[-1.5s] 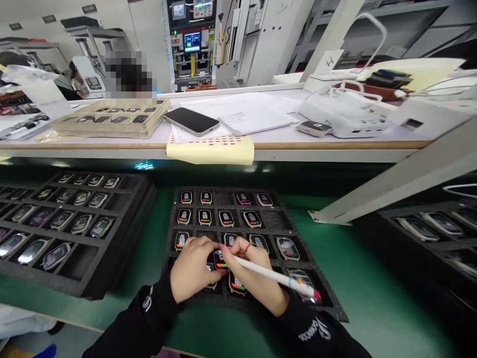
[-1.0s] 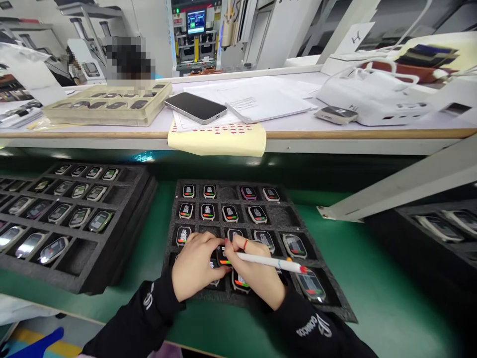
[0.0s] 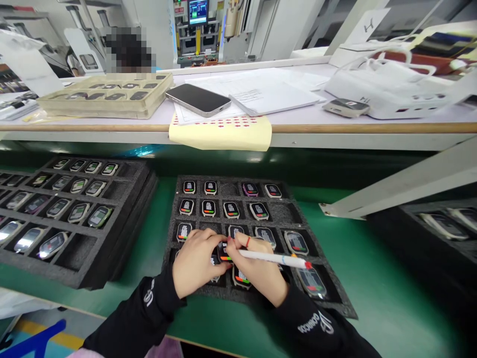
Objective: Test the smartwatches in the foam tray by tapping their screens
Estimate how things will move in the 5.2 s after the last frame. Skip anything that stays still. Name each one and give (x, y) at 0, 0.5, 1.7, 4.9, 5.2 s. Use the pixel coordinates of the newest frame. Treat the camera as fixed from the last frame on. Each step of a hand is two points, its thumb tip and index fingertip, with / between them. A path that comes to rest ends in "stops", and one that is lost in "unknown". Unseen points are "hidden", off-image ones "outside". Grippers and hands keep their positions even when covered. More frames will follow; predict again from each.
white stylus pen: (272, 258) (293, 258) (318, 244) (322, 307) (305, 306)
left hand: (228, 264)/(228, 242) (229, 265)/(229, 243) (265, 258)/(262, 241) (206, 257)/(212, 245) (215, 264)/(216, 242)
right hand: (232, 239)/(242, 257) (240, 234)/(251, 254) (267, 231)/(281, 248) (297, 269)/(292, 254) (280, 269)/(277, 261)

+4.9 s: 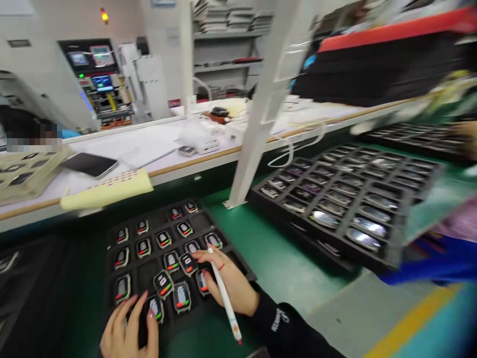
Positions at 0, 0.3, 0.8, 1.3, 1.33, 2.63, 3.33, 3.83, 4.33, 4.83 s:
white stylus pen: (225, 296) (221, 302) (231, 303) (225, 303) (223, 303) hidden hidden (268, 278) (239, 235) (239, 235)
left hand: (146, 310)/(147, 293) (153, 313)/(148, 288) (157, 313)/(161, 296) (159, 311)/(160, 293) (160, 311)/(160, 292) (154, 308)/(157, 290) unknown
right hand: (208, 273)/(198, 264) (199, 282)/(193, 277) (203, 276)/(197, 272) (200, 280)/(195, 272) (199, 281)/(194, 273) (201, 275)/(194, 269) (205, 274)/(199, 273) (234, 242)/(236, 241) (215, 237)/(205, 232) (190, 259)/(181, 244)

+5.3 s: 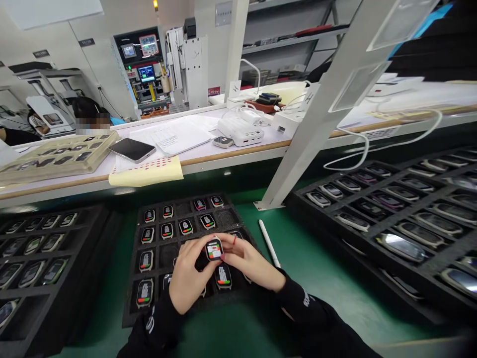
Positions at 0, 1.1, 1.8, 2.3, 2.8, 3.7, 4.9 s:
smartwatch with lit screen: hidden hidden hidden hidden (183, 260) (182, 255) (201, 249)
smartwatch with lit screen: (214, 249) (216, 243) hidden hidden (226, 237) (234, 234) (226, 241)
right hand: (218, 256)/(208, 239) (230, 243)/(206, 232) unknown

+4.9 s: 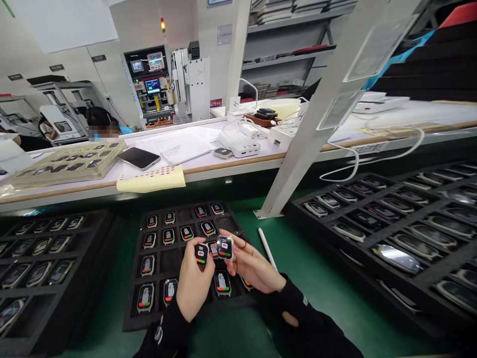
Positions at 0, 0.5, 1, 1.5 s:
smartwatch with lit screen: (201, 254) (200, 256) (190, 249) (181, 232)
smartwatch with lit screen: (224, 247) (226, 247) (241, 227) (294, 211)
left hand: (208, 253)/(204, 242) (206, 255)/(202, 243) (193, 245)/(190, 237) (186, 232)/(179, 219)
right hand: (232, 247)/(221, 231) (233, 246)/(221, 232) (252, 225)/(239, 214) (286, 215)/(288, 196)

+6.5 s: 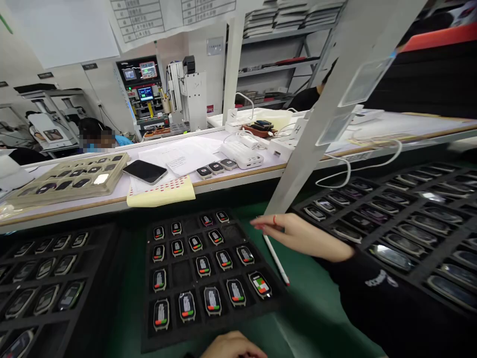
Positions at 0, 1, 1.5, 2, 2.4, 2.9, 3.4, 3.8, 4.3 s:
left hand: outside (144, 242)/(148, 239) (146, 244)/(148, 239) stops
right hand: (262, 223)/(251, 221) (258, 238)/(252, 233) (265, 275)/(257, 246) (268, 270)/(258, 244) stops

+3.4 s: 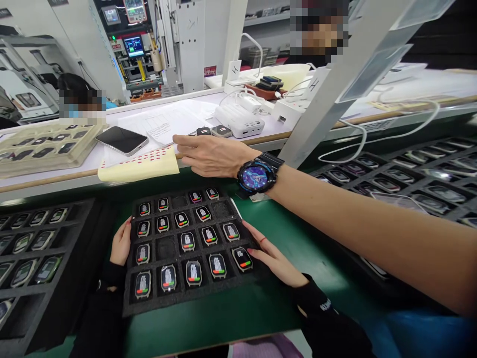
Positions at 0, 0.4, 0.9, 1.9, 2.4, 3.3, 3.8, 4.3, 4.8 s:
left hand: (130, 222)/(133, 217) (131, 223)/(133, 217) (131, 222)/(133, 217) (131, 223)/(134, 217) (130, 218)/(136, 213) (137, 247)/(133, 230) (141, 274)/(130, 249) stops
right hand: (248, 248)/(243, 222) (248, 246)/(242, 222) (248, 245)/(242, 221) (248, 238)/(242, 220) (253, 221)/(238, 213) (239, 270)/(224, 253) (224, 275)/(205, 263) (201, 285)/(178, 274) (183, 283)/(162, 271)

